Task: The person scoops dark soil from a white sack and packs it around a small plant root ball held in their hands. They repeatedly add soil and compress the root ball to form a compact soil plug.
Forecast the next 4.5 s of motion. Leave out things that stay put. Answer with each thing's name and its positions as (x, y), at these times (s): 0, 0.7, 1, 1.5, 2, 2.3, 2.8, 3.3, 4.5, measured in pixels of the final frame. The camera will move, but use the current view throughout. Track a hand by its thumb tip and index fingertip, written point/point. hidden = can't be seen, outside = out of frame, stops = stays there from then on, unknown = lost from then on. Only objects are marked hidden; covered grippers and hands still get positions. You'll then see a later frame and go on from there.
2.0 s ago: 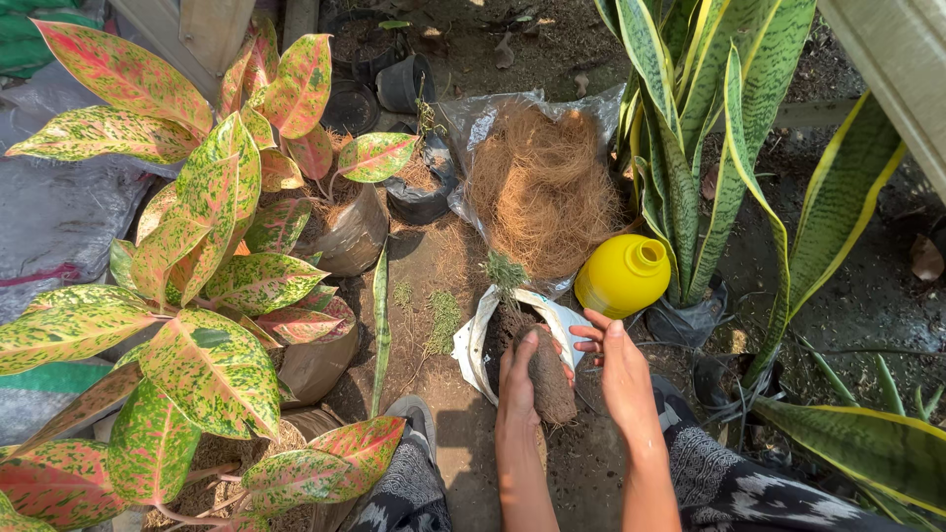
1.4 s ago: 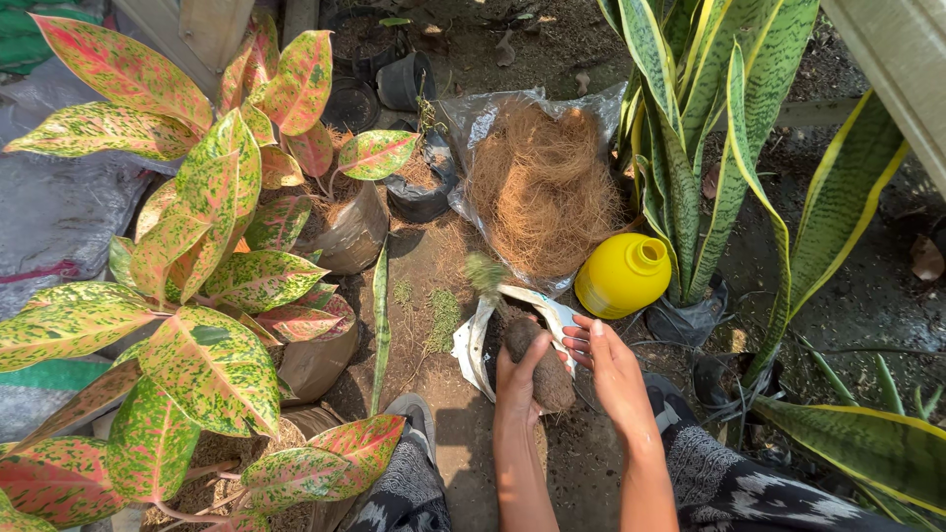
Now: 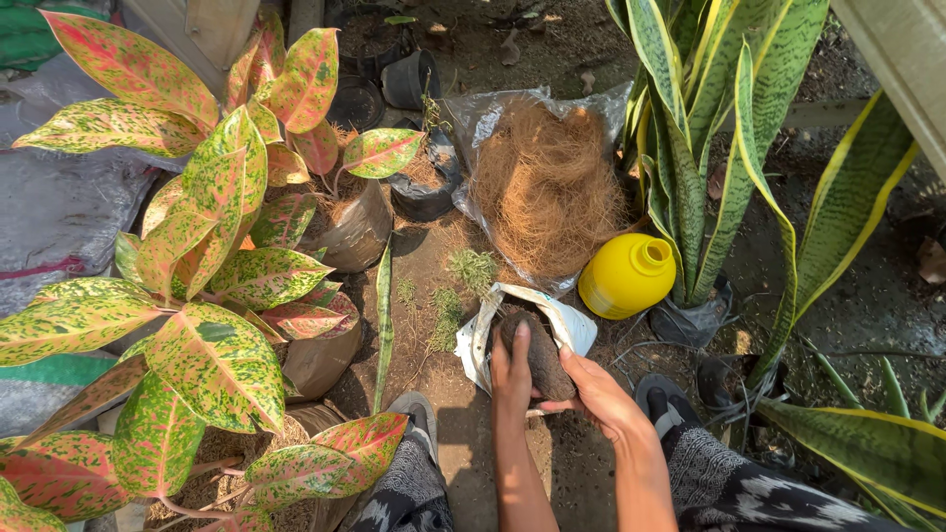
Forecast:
small plant with soil root ball: (537, 356) (532, 353) (531, 351) (528, 351) (529, 349) (529, 348) (518, 352) (531, 347) (543, 344)
left hand: (519, 326)/(503, 322) (507, 324)/(537, 324) (496, 325)/(533, 327) (493, 325)/(527, 322) (497, 324)/(524, 322) (498, 323)/(528, 325) (475, 323)/(521, 333) (496, 324)/(528, 319) (509, 321)/(533, 311)
right hand: (564, 345)/(541, 353) (563, 349)/(544, 338) (568, 350)/(549, 344) (549, 358)/(540, 335) (524, 377)/(536, 343) (525, 380)/(529, 347) (536, 375)/(531, 345) (563, 349)/(546, 340) (583, 326)/(548, 322)

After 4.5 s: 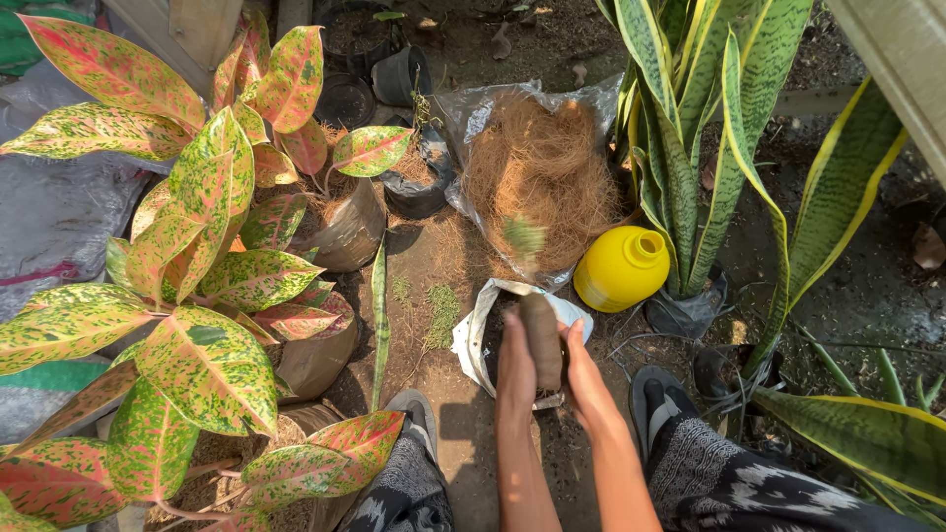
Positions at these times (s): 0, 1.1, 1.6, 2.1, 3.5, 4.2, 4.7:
small plant with soil root ball: (541, 340) (535, 349) (559, 354) (571, 355) (581, 356) stops
left hand: (506, 317)/(530, 307) (499, 323)/(543, 329) (538, 323)/(542, 311) (541, 386)/(498, 367) (514, 400)/(502, 409) (513, 387)/(518, 390) (503, 394)/(485, 391)
right hand: (581, 322)/(546, 319) (606, 322)/(580, 313) (590, 330)/(558, 330) (593, 325)/(565, 326) (607, 326)/(577, 325) stops

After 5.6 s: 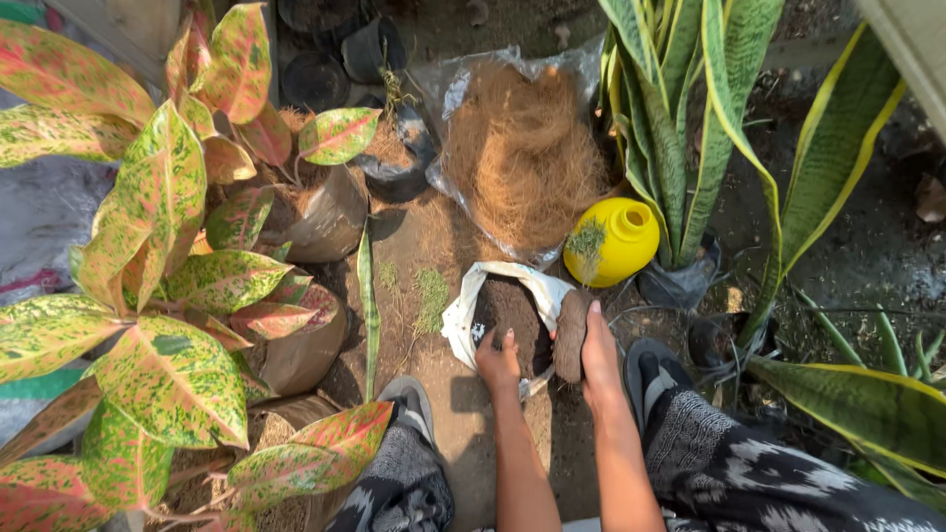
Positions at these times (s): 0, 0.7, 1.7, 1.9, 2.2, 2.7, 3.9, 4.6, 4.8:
left hand: (511, 335)/(494, 330) (511, 333)/(509, 329) (508, 334)/(486, 319) (519, 337)/(505, 320) (505, 324)/(497, 326) (501, 330)/(495, 325) (495, 331)/(496, 330) (504, 330)/(504, 324) (496, 339)/(483, 314)

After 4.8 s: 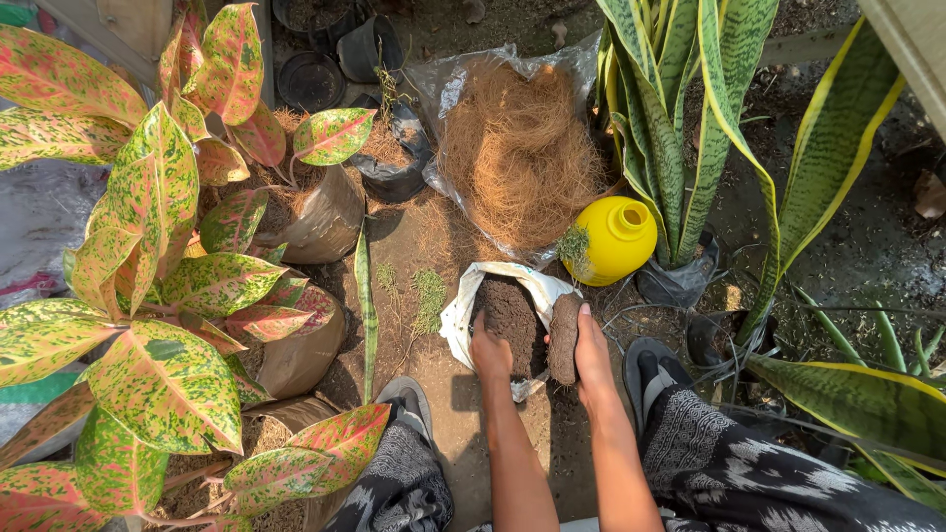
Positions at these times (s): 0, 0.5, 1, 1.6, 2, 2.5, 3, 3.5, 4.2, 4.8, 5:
left hand: (494, 337)/(481, 312) (545, 338)/(495, 307) (496, 336)/(483, 316) (496, 320)/(484, 319) (506, 339)/(478, 304) (539, 331)/(519, 298) (513, 323)/(516, 323) (501, 312)/(501, 327) (503, 318)/(480, 302) (531, 330)/(488, 313) (524, 324)/(482, 318)

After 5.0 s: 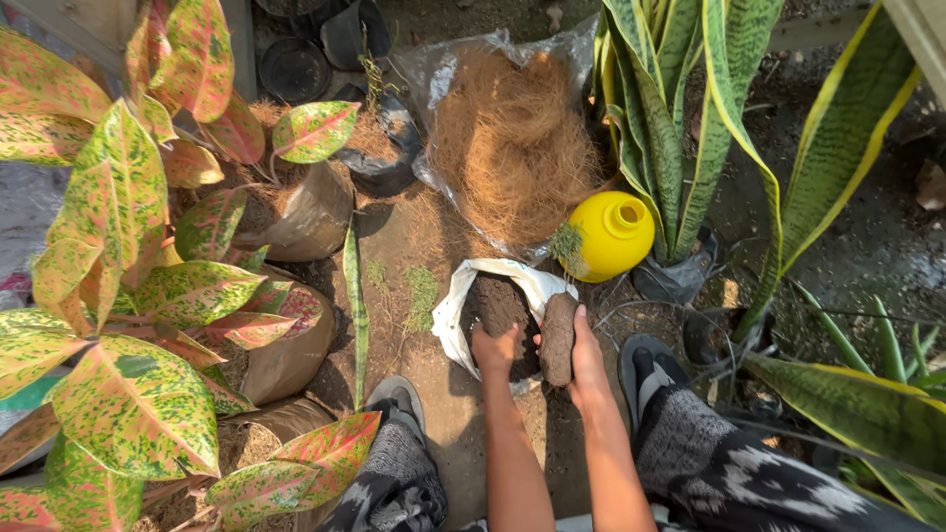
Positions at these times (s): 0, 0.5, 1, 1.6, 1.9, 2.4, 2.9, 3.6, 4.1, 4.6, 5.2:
small plant with soil root ball: (559, 338) (559, 340) (556, 341) (549, 338) (526, 334) (525, 335) (522, 339) (515, 340) (517, 334) (531, 340) (526, 348)
left hand: (518, 322)/(475, 317) (497, 314)/(497, 313) (484, 313)/(504, 308) (483, 316)/(501, 301) (500, 318)/(508, 303) (507, 315)/(499, 299) (478, 316)/(489, 304) (482, 314)/(515, 328) (481, 315)/(511, 329) (489, 311)/(506, 322) (468, 314)/(506, 314)
right hand: (583, 307)/(549, 312) (581, 309)/(549, 313) (578, 309)/(545, 316) (569, 308)/(537, 315) (544, 308)/(535, 307) (539, 307)/(523, 306) (542, 304)/(539, 308) (533, 319)/(533, 309) (537, 318)/(534, 311) (563, 304)/(542, 315) (562, 312)/(540, 322)

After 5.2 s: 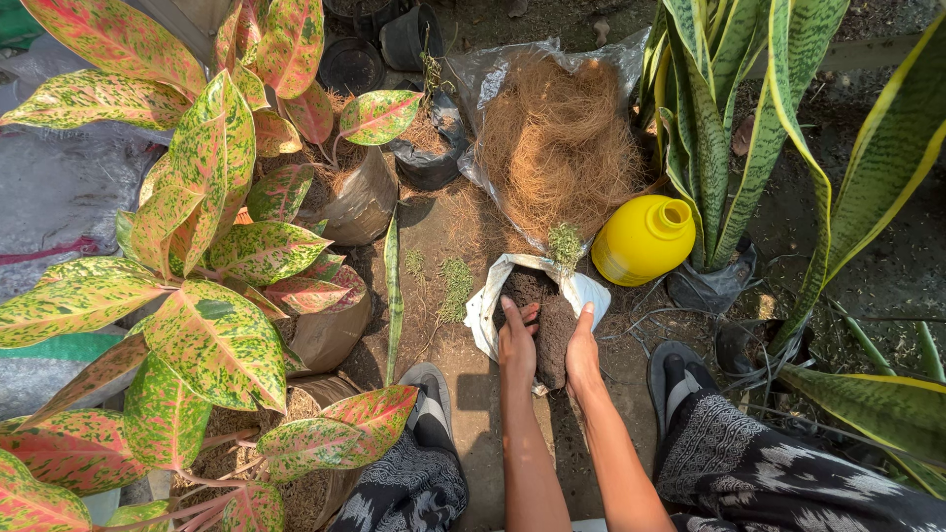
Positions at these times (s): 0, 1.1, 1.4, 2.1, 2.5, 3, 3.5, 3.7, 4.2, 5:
small plant with soil root ball: (554, 340) (547, 343) (547, 344) (542, 344) (542, 343) (539, 344) (547, 346) (544, 342) (543, 334) (535, 335)
left hand: (503, 299)/(536, 305) (499, 300)/(531, 304) (497, 301)/(531, 306) (475, 305)/(521, 300) (476, 305)/(521, 299) (477, 305)/(521, 300) (490, 301)/(528, 300) (512, 299)/(528, 307) (515, 297)/(544, 322) (541, 301)/(542, 300)
right hand: (591, 307)/(566, 319) (547, 319)/(540, 318) (535, 330)/(529, 324) (527, 348)/(529, 324) (527, 354)/(533, 321) (541, 326)/(548, 328) (545, 324)/(546, 313) (561, 319)/(558, 313) (568, 314)/(575, 299) (590, 300)/(559, 297)

